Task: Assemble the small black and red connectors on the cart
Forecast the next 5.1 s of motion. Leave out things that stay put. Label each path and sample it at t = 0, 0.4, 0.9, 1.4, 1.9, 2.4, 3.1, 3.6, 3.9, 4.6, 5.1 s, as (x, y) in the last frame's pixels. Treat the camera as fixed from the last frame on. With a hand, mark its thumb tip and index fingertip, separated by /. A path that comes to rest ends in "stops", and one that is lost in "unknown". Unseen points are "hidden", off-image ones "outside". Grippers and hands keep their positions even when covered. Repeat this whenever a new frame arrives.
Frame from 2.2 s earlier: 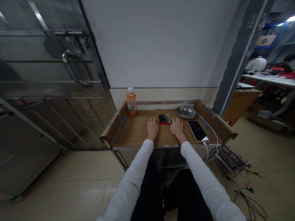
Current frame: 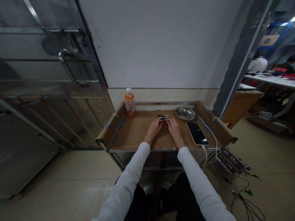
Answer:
left hand: (163, 123)/(163, 119) (165, 126)/(164, 125) (164, 123)/(163, 122) (160, 121)/(159, 120) (165, 127)/(166, 125) (159, 126)/(163, 125) (158, 123)/(159, 123) (159, 124)/(160, 125) (162, 127)/(161, 125) (163, 122)/(164, 122) (163, 122)/(164, 121)

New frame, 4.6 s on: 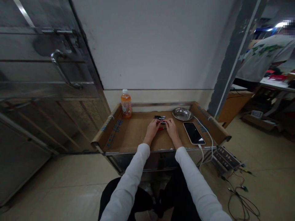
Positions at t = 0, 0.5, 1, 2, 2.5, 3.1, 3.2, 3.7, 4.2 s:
red-capped pen: (161, 129) (161, 129) (161, 126) (161, 122) (145, 122) stops
left hand: (160, 123)/(161, 123) (160, 123)/(160, 122) (162, 124)/(162, 123) (161, 123)/(162, 121) (147, 122)/(148, 122) (157, 124)/(160, 122) (157, 123)/(160, 122) (154, 123)/(158, 122) (154, 122)/(156, 121)

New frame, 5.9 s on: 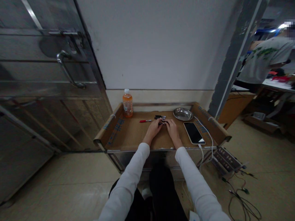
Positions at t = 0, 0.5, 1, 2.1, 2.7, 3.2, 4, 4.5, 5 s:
black-capped pen: (162, 122) (161, 121) (159, 119) (144, 122) stops
black-capped pen: (161, 120) (161, 120) (161, 120) (161, 120) (161, 120) (162, 121) (163, 122) (160, 120) (146, 123)
left hand: (161, 125)/(163, 120) (161, 124)/(161, 123) (158, 121)/(158, 119) (148, 122)/(149, 121) (160, 123)/(163, 123) (161, 124)/(164, 123) (164, 124)/(164, 123) (161, 122)/(162, 119) (147, 124)/(147, 123)
right hand: (166, 122)/(163, 121) (170, 121)/(167, 120) (164, 124)/(161, 116) (167, 125)/(165, 122) (166, 125)/(166, 124) (166, 125)/(164, 124) (171, 123)/(169, 122) (166, 124)/(162, 117) (166, 125)/(163, 121)

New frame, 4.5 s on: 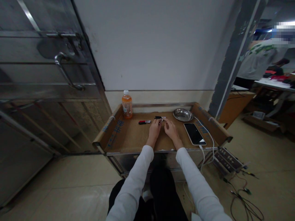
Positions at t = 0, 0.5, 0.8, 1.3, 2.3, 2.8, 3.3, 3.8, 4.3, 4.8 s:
black-capped pen: (160, 122) (146, 125) stops
black-capped pen: (160, 118) (160, 118) (160, 118) (160, 118) (160, 118) (160, 119) (164, 124) (150, 124) (143, 126) (143, 127)
left hand: (161, 123)/(162, 120) (147, 125)/(147, 124) (147, 125)/(147, 124) (154, 128)/(155, 126) (162, 123)/(164, 121) (161, 123)/(163, 118) (163, 125)/(162, 125) (153, 125)/(151, 124) (145, 127)/(145, 125) (152, 126)/(153, 124)
right hand: (166, 125)/(162, 118) (166, 126)/(163, 122) (165, 126)/(164, 122) (165, 125)/(163, 120) (167, 124)/(165, 124) (167, 123)/(167, 122) (170, 124)/(169, 123) (164, 127)/(161, 117) (165, 127)/(163, 124) (164, 125)/(162, 120)

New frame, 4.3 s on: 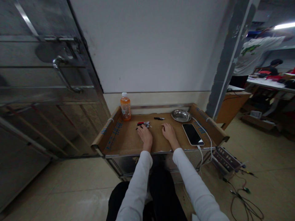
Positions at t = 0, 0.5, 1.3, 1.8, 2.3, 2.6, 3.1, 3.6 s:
black-capped pen: (159, 118) (159, 118) (159, 118) (159, 118) (159, 118) (159, 118) (162, 125) (158, 125)
left hand: (143, 129)/(144, 127) (151, 127)/(152, 125) (158, 124)/(159, 123) (157, 124)/(159, 124) (158, 124)/(160, 123) (160, 123)/(161, 118) (160, 127)/(160, 126) (158, 127)/(158, 126)

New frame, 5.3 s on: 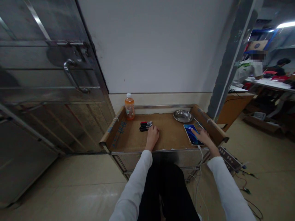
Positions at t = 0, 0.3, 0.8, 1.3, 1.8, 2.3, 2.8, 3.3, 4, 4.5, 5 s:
black-capped pen: (145, 130) (145, 130) (145, 130) (145, 130) (145, 130) (145, 130) (145, 130) (145, 130) (158, 127) (162, 126) (163, 126)
left hand: (156, 131)/(157, 131) (156, 131)/(158, 131) (156, 130)/(157, 130) (156, 130)/(157, 130) (156, 130)/(157, 130) (157, 130)/(158, 130) (157, 131)/(158, 129) (151, 130)/(148, 127) (158, 129)/(157, 128) (164, 126)/(162, 123) (163, 125)/(163, 120)
right hand: (191, 129)/(197, 130) (200, 131)/(196, 133) (199, 130)/(195, 129) (196, 132)/(192, 133) (201, 133)/(197, 135) (200, 135)/(196, 137) (173, 128)/(169, 131) (163, 126)/(160, 127) (162, 126)/(160, 127) (167, 125)/(166, 124) (164, 125)/(163, 126)

